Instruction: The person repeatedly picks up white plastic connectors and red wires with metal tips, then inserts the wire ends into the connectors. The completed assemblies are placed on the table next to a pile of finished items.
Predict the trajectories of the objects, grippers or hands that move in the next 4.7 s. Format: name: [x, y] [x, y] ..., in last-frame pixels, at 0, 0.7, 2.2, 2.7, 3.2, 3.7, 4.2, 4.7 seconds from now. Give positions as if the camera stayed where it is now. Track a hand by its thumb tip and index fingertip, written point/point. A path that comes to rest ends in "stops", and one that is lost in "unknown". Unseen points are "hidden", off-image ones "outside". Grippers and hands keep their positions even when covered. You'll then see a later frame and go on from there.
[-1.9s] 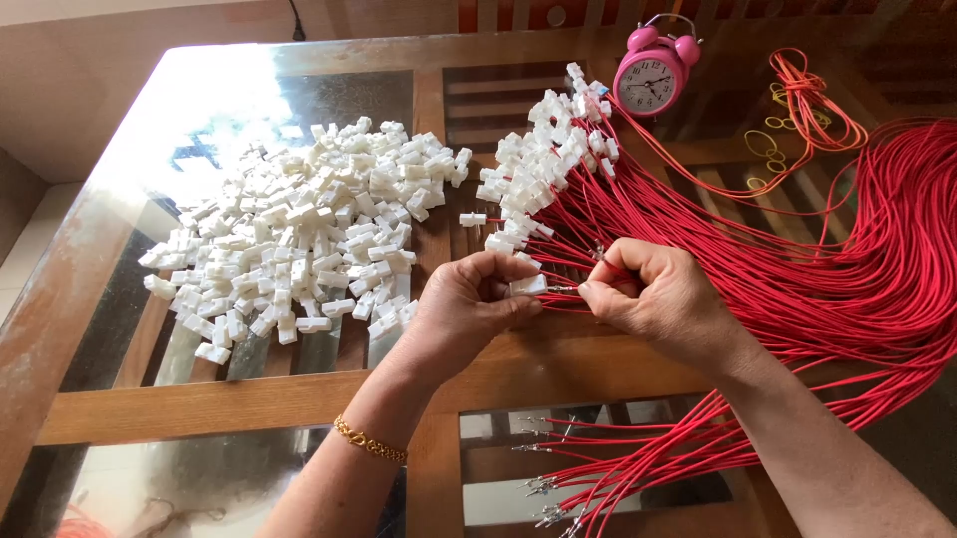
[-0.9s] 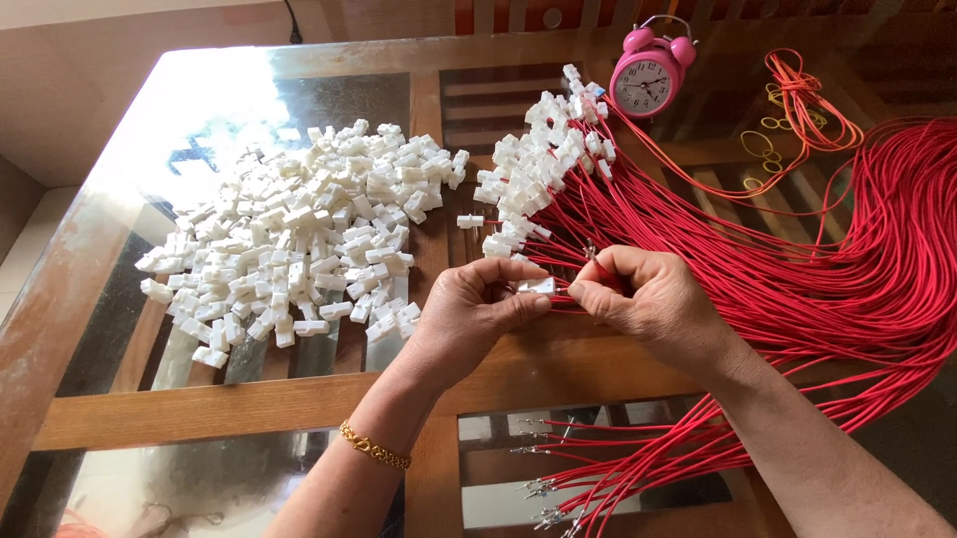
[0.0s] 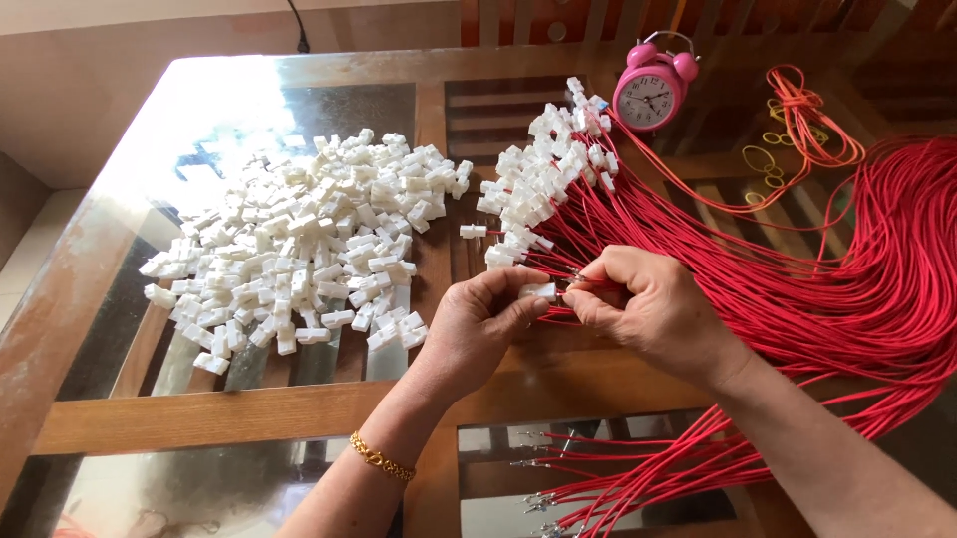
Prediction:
left hand: [550, 302]/[547, 281] [544, 304]/[546, 283] [546, 308]/[553, 285] [550, 310]/[557, 287] [551, 312]/[555, 290] [553, 293]/[544, 255] [540, 284]/[543, 286] [540, 280]/[546, 278]
right hand: [565, 299]/[568, 298] [567, 302]/[571, 301] [579, 308]/[579, 308] [574, 308]/[576, 309] [565, 303]/[569, 311] [569, 291]/[566, 298] [571, 294]/[568, 295] [579, 285]/[578, 298]

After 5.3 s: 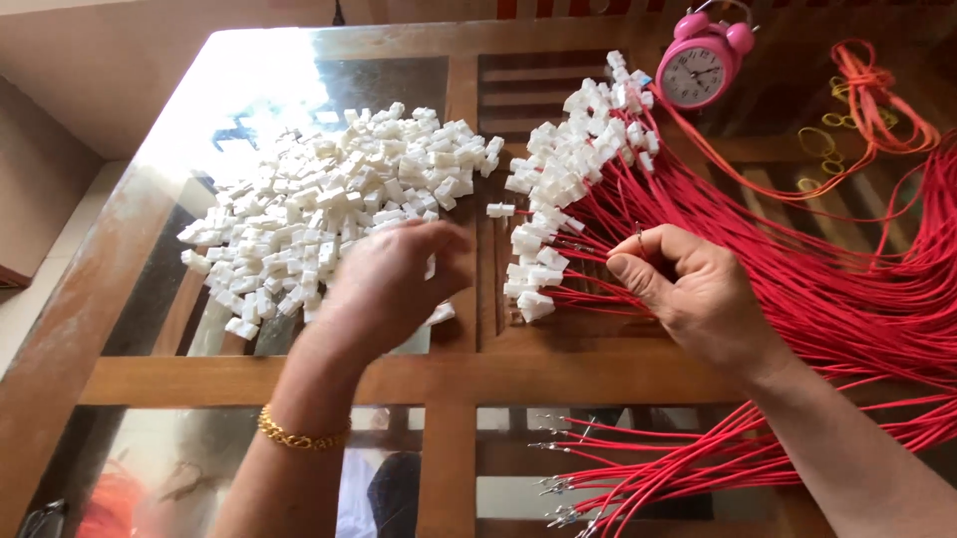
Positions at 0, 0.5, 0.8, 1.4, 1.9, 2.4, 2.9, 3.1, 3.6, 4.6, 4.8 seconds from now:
white plastic connector: [441, 314] [491, 284] [521, 267] [547, 255] [555, 256] [565, 261] [568, 264] [571, 264] [578, 271] [563, 258] hidden
few red wires with metal tips: [606, 259] [600, 265] [602, 270] [604, 275] [605, 271] [606, 272] [602, 275] [605, 272] [604, 275] [585, 273] [588, 276]
left hand: [469, 274]/[471, 251] [449, 320]/[451, 308] [526, 280]/[527, 252] [532, 251]/[541, 238] [540, 254]/[547, 245] [551, 262]/[556, 250] [551, 266]/[563, 250] [554, 267]/[564, 252] [568, 271]/[575, 256] [572, 268]/[575, 273] [568, 268]/[574, 267]
right hand: [616, 265]/[613, 264] [608, 269]/[608, 269] [607, 274]/[604, 280] [614, 286]/[613, 293] [614, 287]/[615, 290] [616, 287]/[614, 288] [609, 288]/[611, 290] [613, 284]/[614, 288] [601, 286]/[599, 290] [587, 281]/[582, 275] [595, 274]/[590, 279]

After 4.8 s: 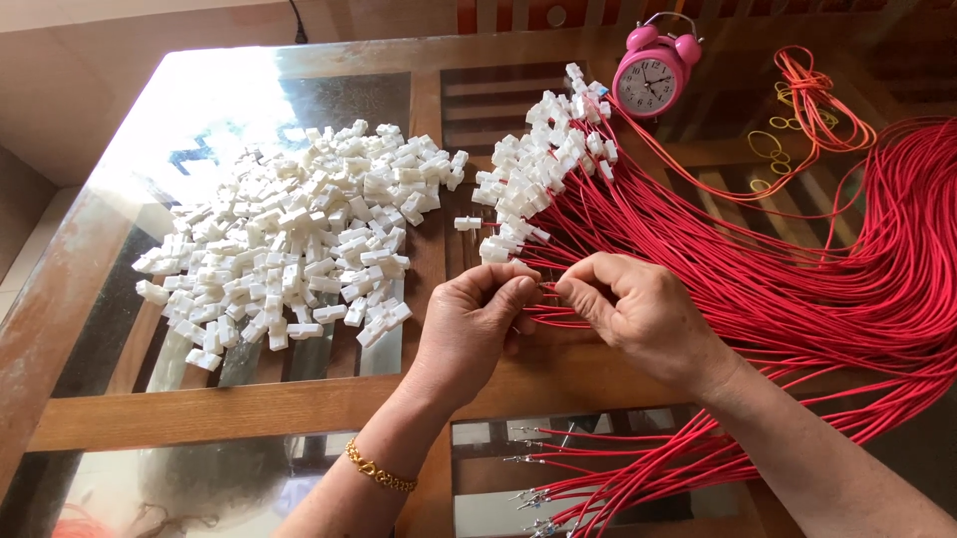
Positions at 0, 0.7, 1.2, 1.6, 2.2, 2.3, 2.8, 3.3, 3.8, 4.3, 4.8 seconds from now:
white plastic connector: [396, 314] hidden hidden [482, 256] [520, 271] [519, 272] [529, 277] [534, 281] [543, 288] [541, 288] [518, 275]
few red wires with metal tips: [550, 287] [564, 279] [560, 279] [567, 276] [566, 284] [566, 283] [563, 288] [562, 292] [565, 294] [562, 295] [568, 279]
left hand: [531, 280]/[538, 278] [462, 297]/[464, 274] [411, 310]/[404, 307] [487, 259]/[485, 234] [502, 267]/[499, 257] [503, 267]/[498, 257] [517, 272]/[511, 262] [520, 276]/[517, 265] [528, 283]/[527, 266] [530, 286]/[533, 266] [423, 262]/[428, 231]
right hand: [556, 285]/[553, 290] [568, 276]/[560, 295] [567, 280]/[561, 294] [572, 275]/[564, 281] [573, 291]/[573, 298] [575, 291]/[573, 300] [564, 297]/[561, 303] [565, 301]/[562, 306] [570, 303]/[566, 310] [561, 298]/[562, 307] [597, 259]/[611, 204]

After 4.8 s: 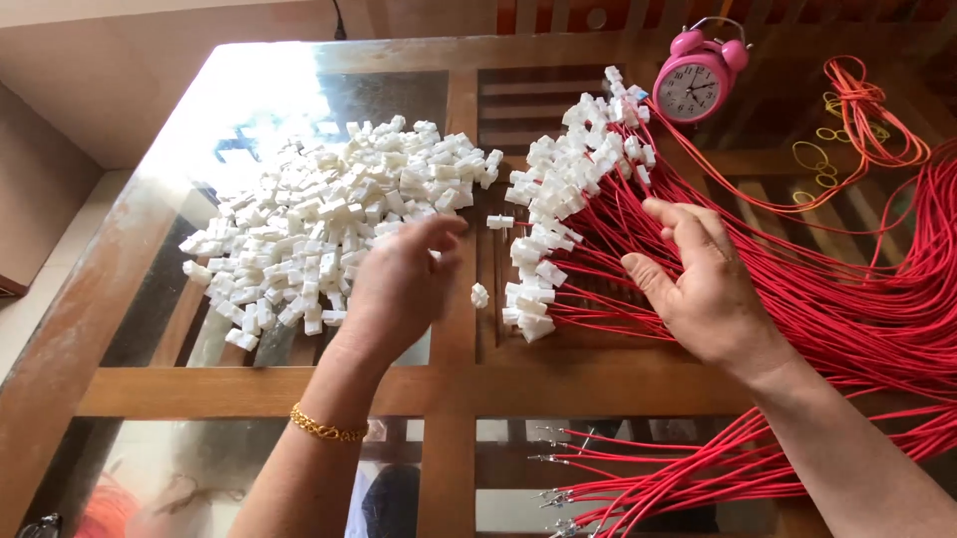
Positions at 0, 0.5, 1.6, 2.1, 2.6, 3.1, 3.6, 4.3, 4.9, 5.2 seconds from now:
white plastic connector: [478, 294] [482, 292] hidden hidden hidden [548, 283] [550, 282] [523, 262] [536, 264] [533, 263]
bundle of red wires with metal tips: [673, 469] [642, 486] [665, 355] [621, 421] [604, 264] [602, 252] [602, 257] [612, 258] [631, 254] [630, 256]
left hand: [457, 256]/[464, 225] [481, 291]/[489, 289] [499, 273]/[507, 261] [502, 275]/[516, 259] [546, 276]/[549, 261] [548, 266]/[556, 259] [545, 265]/[554, 263] [518, 266]/[522, 236] [533, 269]/[533, 243] [519, 251]/[538, 253]
right hand: [632, 261]/[650, 207] outside/[620, 447] [669, 383]/[659, 375] [672, 435]/[649, 421] [587, 291]/[587, 292] [584, 267]/[595, 293] [560, 278]/[573, 290] [577, 267]/[589, 283] [600, 275]/[608, 284] [603, 278]/[611, 283]

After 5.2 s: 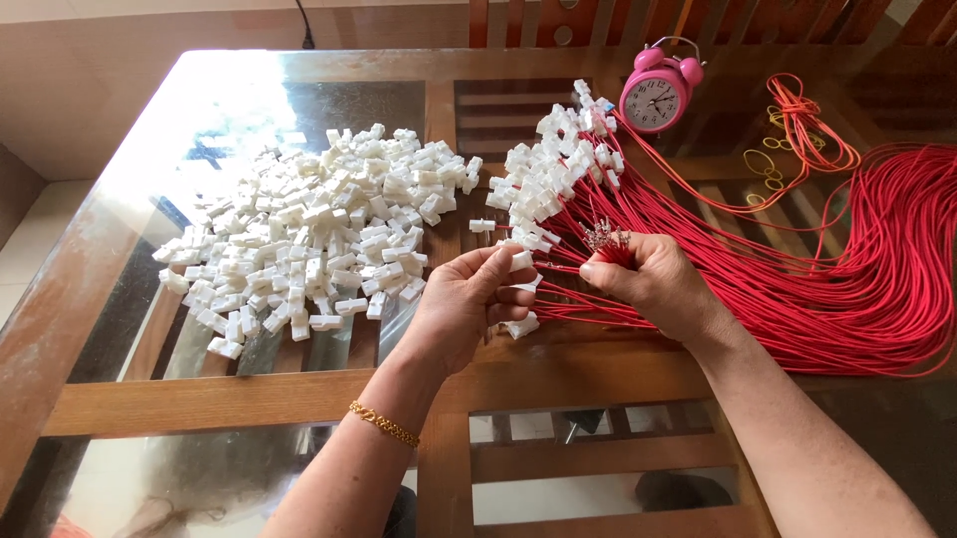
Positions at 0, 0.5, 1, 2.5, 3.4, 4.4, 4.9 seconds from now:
bundle of red wires with metal tips: [609, 251] [609, 253] [608, 253] [608, 255] [596, 265] [580, 266] [578, 271]
left hand: [505, 249]/[522, 252] [513, 255]/[531, 245] [528, 272]/[547, 256] [513, 256]/[519, 246] [533, 267]/[538, 255] [539, 262]/[537, 247] [539, 257]/[541, 265]
right hand: [584, 273]/[592, 277] [583, 278]/[592, 283] [584, 276]/[589, 279] [584, 279]/[585, 277] [573, 289]/[576, 287] [545, 278]/[557, 299] [554, 293]/[574, 311]

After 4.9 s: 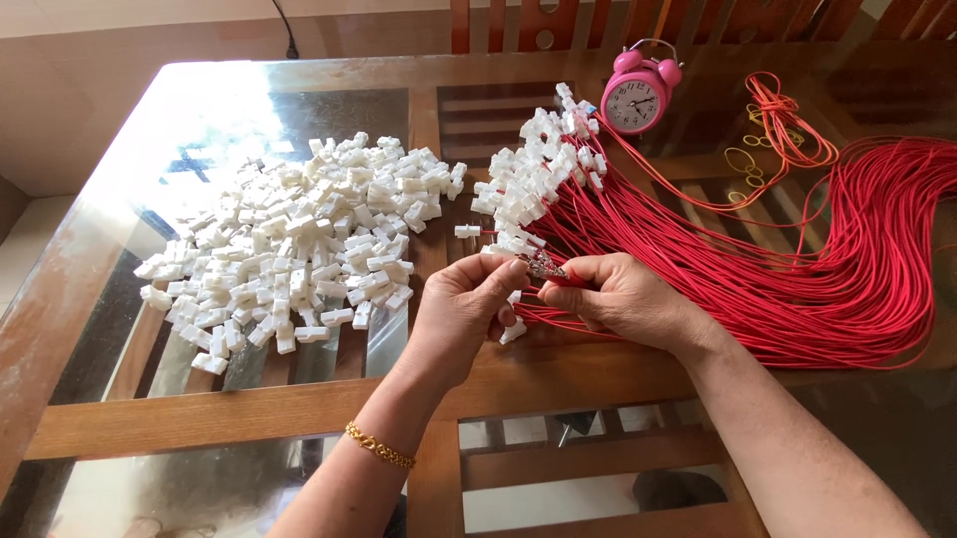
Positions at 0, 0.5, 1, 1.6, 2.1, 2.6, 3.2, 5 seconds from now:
white plastic connector: [398, 297] [398, 297] [398, 297] hidden hidden hidden [499, 263] [509, 264]
bundle of red wires with metal tips: [561, 275] [566, 255] [566, 259] [572, 252] [571, 255] [582, 252] [587, 252] [597, 250]
left hand: [522, 262]/[524, 270] [518, 264]/[523, 278] [523, 273]/[527, 289] [444, 253]/[442, 252] [401, 301]/[406, 298] [466, 258]/[472, 241] [483, 263]/[486, 247] [491, 256]/[503, 244]
right hand: [538, 297]/[558, 315] [547, 267]/[564, 292] [538, 268]/[555, 294] [559, 265]/[563, 278] [553, 265]/[557, 277] [558, 263]/[564, 273] [562, 274]/[568, 282] [571, 275]/[571, 275]

